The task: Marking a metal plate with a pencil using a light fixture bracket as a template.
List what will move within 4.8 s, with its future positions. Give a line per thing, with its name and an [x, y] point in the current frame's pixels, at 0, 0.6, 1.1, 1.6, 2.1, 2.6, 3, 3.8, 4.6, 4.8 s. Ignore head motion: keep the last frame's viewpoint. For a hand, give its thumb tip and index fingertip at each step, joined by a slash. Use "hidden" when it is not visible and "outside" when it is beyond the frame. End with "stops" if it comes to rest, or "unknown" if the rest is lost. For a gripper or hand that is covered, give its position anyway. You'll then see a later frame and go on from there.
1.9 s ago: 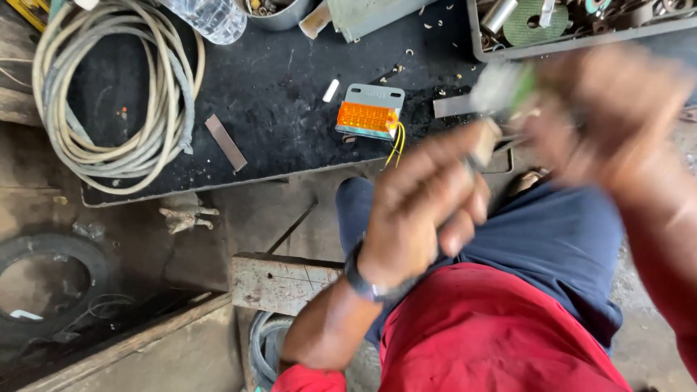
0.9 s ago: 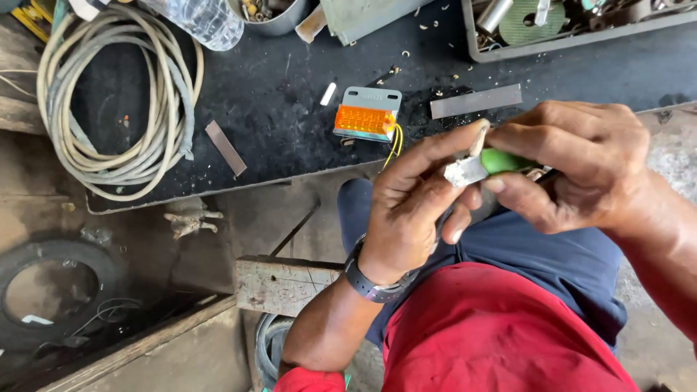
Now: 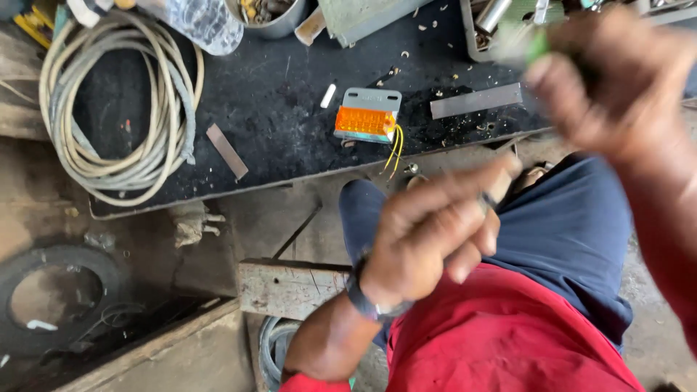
black pencil: [485, 204] [454, 186] [443, 196] [444, 196] [441, 196] [436, 193] [435, 197] [437, 208] stops
green utility knife: [555, 46] [518, 151] [510, 164] [508, 158] [514, 141] [503, 142] [514, 143] [501, 169] stops
left hand: [464, 196]/[478, 149] [456, 177]/[473, 139] [436, 169]/[464, 132] [435, 171]/[464, 136] [434, 173]/[460, 137] [430, 164]/[457, 129] [428, 175]/[450, 134] [431, 179]/[456, 146] [430, 182]/[451, 154] [433, 187]/[455, 143]
right hand: [532, 75]/[538, 55] [495, 154]/[505, 115] [481, 183]/[484, 140] [479, 179]/[482, 133] [493, 150]/[497, 123] [472, 157]/[477, 117] [489, 156]/[498, 126] [476, 189]/[474, 146] [473, 195]/[474, 153] [470, 189]/[472, 149]

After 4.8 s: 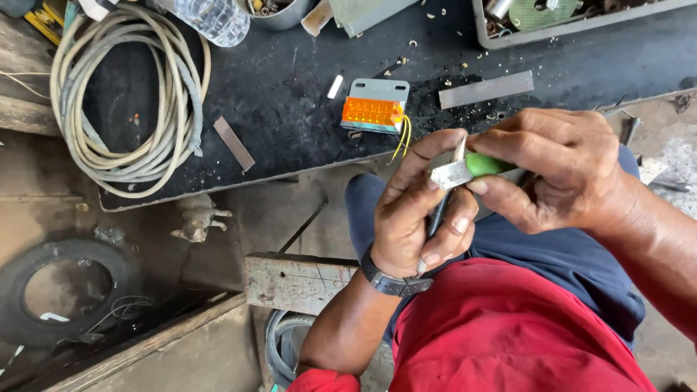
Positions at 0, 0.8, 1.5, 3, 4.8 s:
black pencil: [441, 205] [439, 213] [444, 211] [525, 76] hidden
green utility knife: [503, 164] [501, 163] [513, 136] [595, 59] [598, 45]
amber light fixture with gray bracket: [375, 106] [375, 106] [375, 106] [371, 107] [306, 206]
left hand: [437, 180]/[459, 135] [439, 186]/[458, 143] [441, 189]/[464, 144] [424, 143]/[351, 98] [330, 245]/[269, 214]
right hand: [474, 181]/[476, 141] [477, 180]/[480, 146] [490, 150]/[494, 125] [546, 98]/[529, 78] unknown

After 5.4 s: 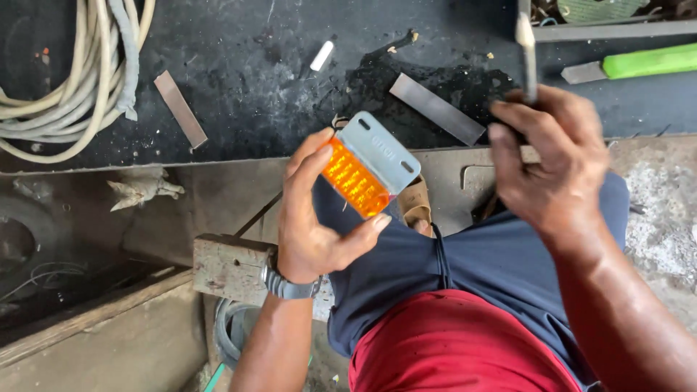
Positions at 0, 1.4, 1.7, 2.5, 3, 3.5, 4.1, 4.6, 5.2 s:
black pencil: [529, 82] [515, 106] [481, 149] [510, 133] [501, 121] [516, 124] [485, 118] [477, 120] [481, 116]
amber light fixture with gray bracket: [368, 167] [334, 256] [306, 363] [388, 180] [388, 147] [403, 128] [412, 120] stops
long gray metal plate: [438, 109] [454, 109] [431, 153] [446, 124] [427, 100] [427, 100] [425, 92] stops
left hand: [379, 218]/[327, 149] [325, 315]/[300, 220] outside/[225, 316] [395, 225]/[352, 159] [397, 195]/[357, 122] [407, 179]/[372, 104] [417, 174]/[379, 97] [416, 173]/[387, 98] [413, 173]/[385, 98]
right hand: [495, 125]/[493, 107] [496, 166]/[506, 149] [483, 210]/[487, 181] [472, 150]/[487, 152] [458, 160]/[471, 142] [488, 142]/[490, 128] [485, 138]/[472, 123] [488, 136]/[460, 127] [489, 137]/[465, 125]

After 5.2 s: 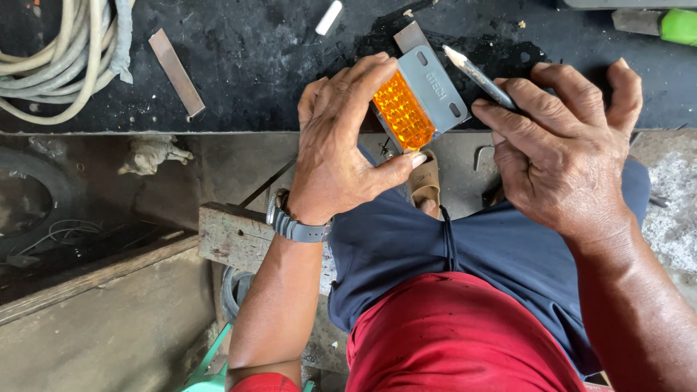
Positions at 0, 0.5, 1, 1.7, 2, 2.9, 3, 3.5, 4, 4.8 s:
black pencil: [499, 96] [496, 94] [489, 96] [494, 96] [487, 122] [505, 101] [505, 99] [497, 100] stops
right hand: [505, 121]/[480, 106] [501, 120]/[475, 106] [497, 122]/[470, 106] [501, 123]/[472, 109] [503, 130]/[468, 131] [513, 121]/[486, 114] [513, 120]/[485, 112] [495, 125]/[480, 105] stops

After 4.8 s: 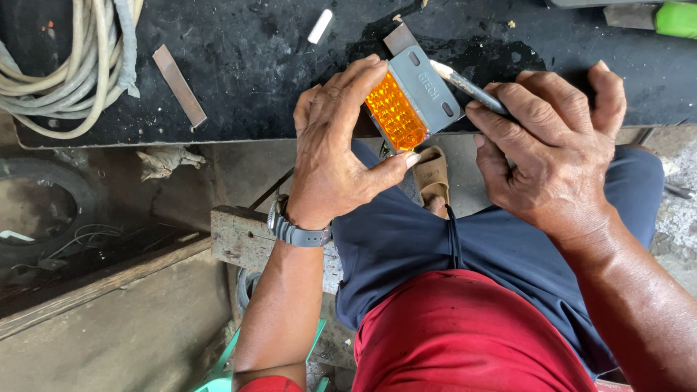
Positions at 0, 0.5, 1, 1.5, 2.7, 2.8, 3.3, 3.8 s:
black pencil: [488, 100] [488, 99] [615, 44] [606, 30] [515, 56] [512, 57] [504, 65] [482, 66]
long gray metal plate: [426, 63] [423, 64] [381, 82] stops
right hand: [487, 124]/[470, 108] [486, 127]/[475, 105] [692, 67]/[623, 92] [550, 14]/[533, 34] [484, 56]/[482, 81] [474, 63]/[476, 83] [467, 85]/[466, 82] [455, 90]/[456, 82]

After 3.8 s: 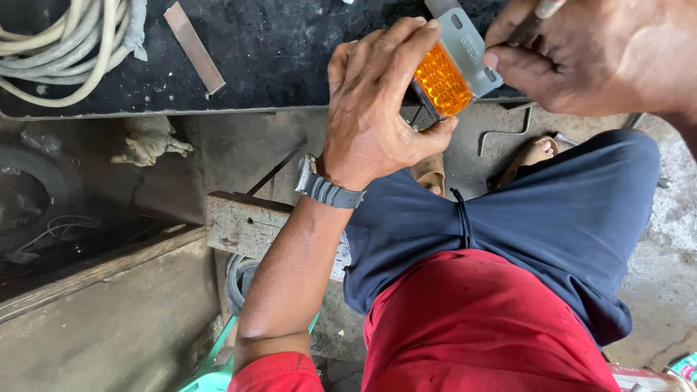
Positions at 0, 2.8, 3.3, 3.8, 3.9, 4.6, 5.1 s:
black pencil: [523, 33] hidden hidden hidden [587, 72] [597, 72] outside
amber light fixture with gray bracket: [455, 65] [461, 65] [463, 67] [450, 53] [393, 29] outside outside
long gray metal plate: [460, 24] [460, 24] [460, 24] [460, 24] [460, 24] [563, 48] [660, 128]
left hand: [446, 116]/[434, 32] [451, 118]/[441, 33] [454, 118]/[443, 34] [439, 107]/[412, 21] [399, 81]/[357, 1] [428, 93]/[431, 72] [556, 149]/[561, 96]

